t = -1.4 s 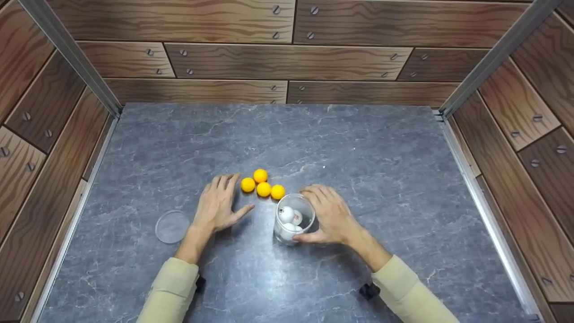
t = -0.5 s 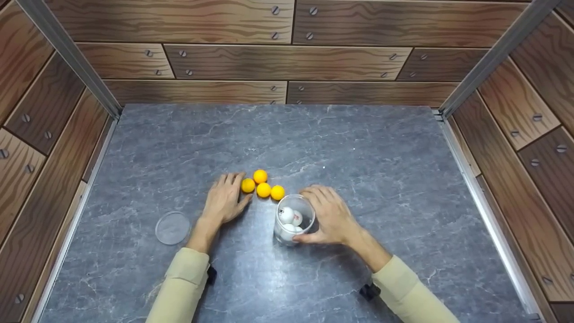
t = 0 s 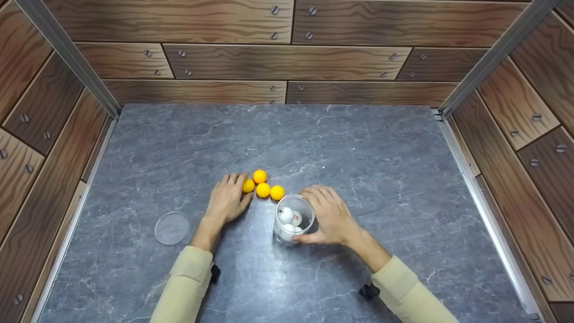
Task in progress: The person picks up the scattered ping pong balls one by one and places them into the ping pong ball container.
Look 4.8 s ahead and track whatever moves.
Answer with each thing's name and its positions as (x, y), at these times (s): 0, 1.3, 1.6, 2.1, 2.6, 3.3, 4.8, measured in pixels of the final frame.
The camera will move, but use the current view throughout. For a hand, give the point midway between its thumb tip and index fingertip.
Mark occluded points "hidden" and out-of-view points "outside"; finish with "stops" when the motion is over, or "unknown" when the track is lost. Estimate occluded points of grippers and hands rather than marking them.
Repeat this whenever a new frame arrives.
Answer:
orange ping pong ball: (248, 186) (245, 186) (242, 184) (245, 182) (250, 183) (255, 182) (281, 196)
left hand: (260, 187) (257, 188) (254, 187) (256, 185) (261, 185) (265, 184) (292, 199)

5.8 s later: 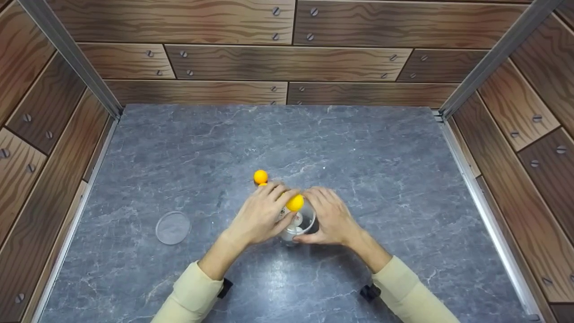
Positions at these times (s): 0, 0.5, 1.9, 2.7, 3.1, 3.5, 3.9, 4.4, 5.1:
orange ping pong ball: (295, 203) (301, 221) stops
left hand: (305, 205) (308, 208) (290, 203) (277, 194) stops

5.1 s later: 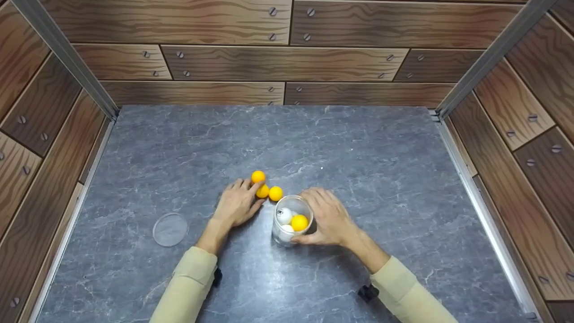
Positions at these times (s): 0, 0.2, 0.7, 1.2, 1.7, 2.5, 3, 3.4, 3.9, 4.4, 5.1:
orange ping pong ball: (262, 191) (262, 192) (259, 193) (258, 193) (256, 192) (261, 188) (270, 188) (276, 192) (282, 199) (288, 205) (292, 209)
left hand: (273, 194) (272, 195) (269, 196) (268, 196) (265, 195) (271, 192) (279, 192) (285, 196) (290, 203) (296, 208) (300, 211)

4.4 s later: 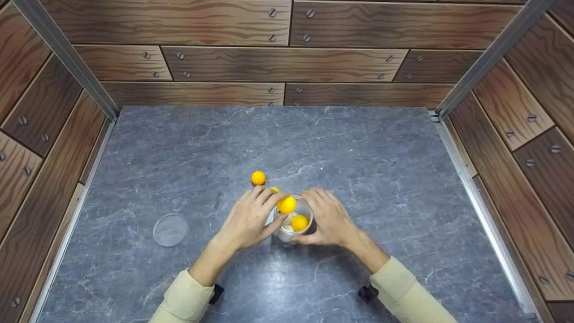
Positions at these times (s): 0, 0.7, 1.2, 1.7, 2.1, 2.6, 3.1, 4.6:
orange ping pong ball: (287, 205) (291, 208) (288, 223) stops
left hand: (295, 208) (299, 211) (300, 210) (297, 209) (289, 204) (277, 194) (274, 191) (283, 196)

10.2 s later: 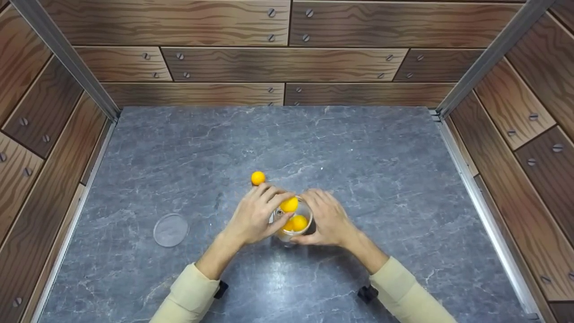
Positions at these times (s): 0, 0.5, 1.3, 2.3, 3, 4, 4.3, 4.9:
left hand: (302, 206) (305, 209) (306, 209) (301, 207) (286, 199) (273, 186) (270, 183) (271, 177)

